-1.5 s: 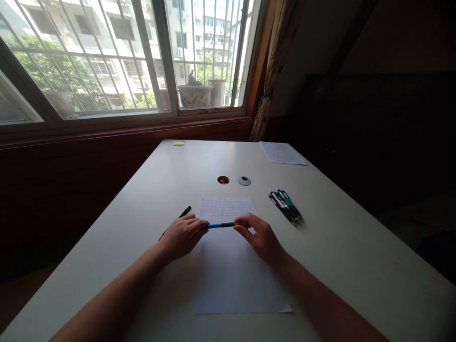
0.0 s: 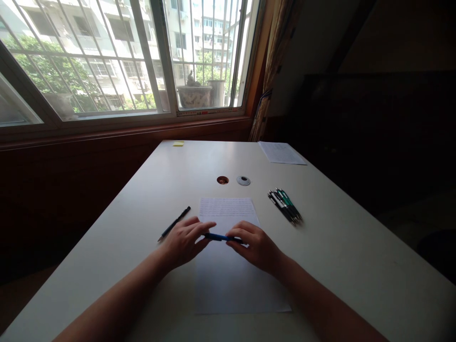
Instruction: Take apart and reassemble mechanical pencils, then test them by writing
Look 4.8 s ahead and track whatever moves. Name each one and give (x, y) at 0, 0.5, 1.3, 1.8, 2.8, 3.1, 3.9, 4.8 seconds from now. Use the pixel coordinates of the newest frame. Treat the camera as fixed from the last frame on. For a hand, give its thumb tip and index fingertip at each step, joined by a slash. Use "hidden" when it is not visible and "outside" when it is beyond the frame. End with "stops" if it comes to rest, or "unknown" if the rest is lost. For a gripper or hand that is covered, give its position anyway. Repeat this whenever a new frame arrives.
blue mechanical pencil: (224, 238) (274, 200) (282, 198) (281, 197) (278, 198) (278, 198) (283, 196) (290, 204)
left hand: (209, 238)/(215, 224) (203, 227)/(210, 218) (203, 229)/(210, 227) (204, 230)/(210, 228) (205, 231)/(211, 230) (205, 231)/(211, 231) (205, 233)/(211, 232) (218, 245)/(226, 242)
right hand: (231, 243)/(225, 239) (271, 204)/(292, 180) (279, 198)/(298, 183) (278, 199)/(296, 184) (276, 199)/(294, 185) (276, 199)/(294, 186) (279, 197)/(303, 184) (280, 193)/(270, 197)

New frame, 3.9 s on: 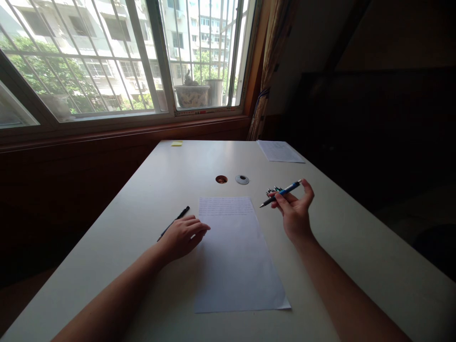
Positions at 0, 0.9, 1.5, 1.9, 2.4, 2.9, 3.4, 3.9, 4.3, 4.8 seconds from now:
blue mechanical pencil: (281, 194) (288, 201) (272, 202) (264, 202) stops
left hand: (204, 232)/(210, 231) (216, 244)/(225, 241) (252, 239)/(257, 227) stops
right hand: (277, 196)/(300, 182) (278, 191)/(268, 195) (254, 203)/(255, 208) (251, 203)/(255, 213) stops

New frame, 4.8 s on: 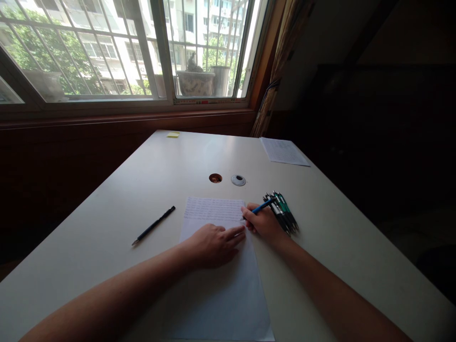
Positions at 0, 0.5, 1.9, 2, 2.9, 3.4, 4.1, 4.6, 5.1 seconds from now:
blue mechanical pencil: (258, 209) (258, 209) (259, 208) (260, 208) (259, 208) (259, 208) (259, 208) (259, 208) (269, 206)
right hand: (244, 208)/(247, 221) (243, 209)/(247, 221) (244, 209)/(247, 220) (245, 208)/(247, 220) (244, 209)/(248, 220) (244, 209)/(247, 220) (244, 209)/(248, 220) (245, 209)/(248, 220) (252, 202)/(251, 214)

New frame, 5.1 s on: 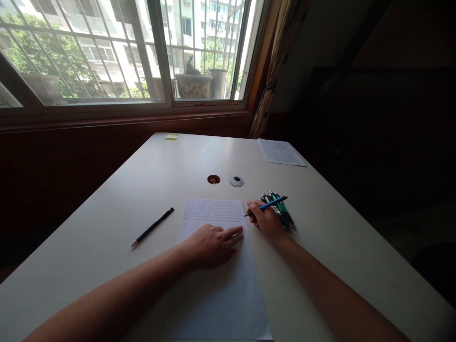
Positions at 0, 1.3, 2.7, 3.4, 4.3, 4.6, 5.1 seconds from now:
blue mechanical pencil: (266, 206) hidden (296, 213) stops
left hand: (234, 252)/(244, 237) (160, 212)/(167, 203) (166, 218)/(174, 210) (166, 219)/(174, 210) unknown

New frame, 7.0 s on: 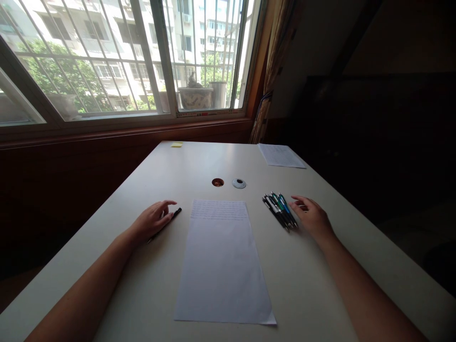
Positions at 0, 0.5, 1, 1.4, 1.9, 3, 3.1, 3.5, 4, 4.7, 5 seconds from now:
black mechanical pencil: (167, 223) (167, 223) (167, 218) (174, 215) (192, 221) (268, 203) (268, 205) (270, 202) (267, 200) (265, 204) (265, 204)
left hand: (172, 214)/(177, 206) (171, 220)/(165, 221) (170, 210)/(166, 216) (173, 209)/(174, 210) (191, 218)/(198, 215) (187, 230)/(194, 209) (187, 231)/(194, 211) (187, 232)/(194, 210) (187, 232)/(194, 212) stops
right hand: (293, 203)/(292, 198) (297, 202)/(294, 198) (297, 202)/(295, 196) (292, 202)/(288, 196) (226, 236)/(221, 228) (264, 205)/(282, 188) (265, 204)/(282, 189) (268, 202)/(287, 188) (264, 201)/(284, 188) (263, 204)/(281, 191) (264, 205)/(281, 192)

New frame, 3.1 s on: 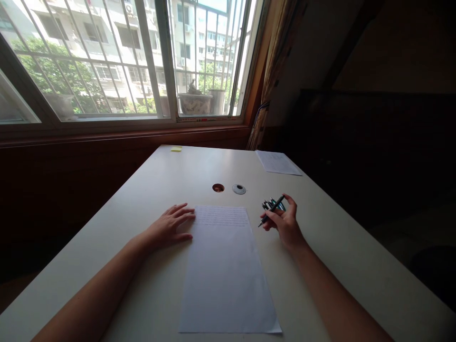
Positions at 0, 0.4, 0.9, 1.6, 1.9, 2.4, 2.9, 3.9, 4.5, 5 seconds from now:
black mechanical pencil: (271, 211) (274, 208) (271, 206) (269, 210) (269, 210) (268, 211) (266, 212) (263, 215) stops
right hand: (268, 210)/(283, 195) (271, 208)/(288, 195) (267, 207)/(285, 194) (266, 211)/(282, 197) (267, 211)/(282, 198) (265, 211)/(279, 198) (265, 212)/(279, 200) (262, 213)/(274, 200) (262, 214)/(272, 200) (263, 215)/(269, 201)

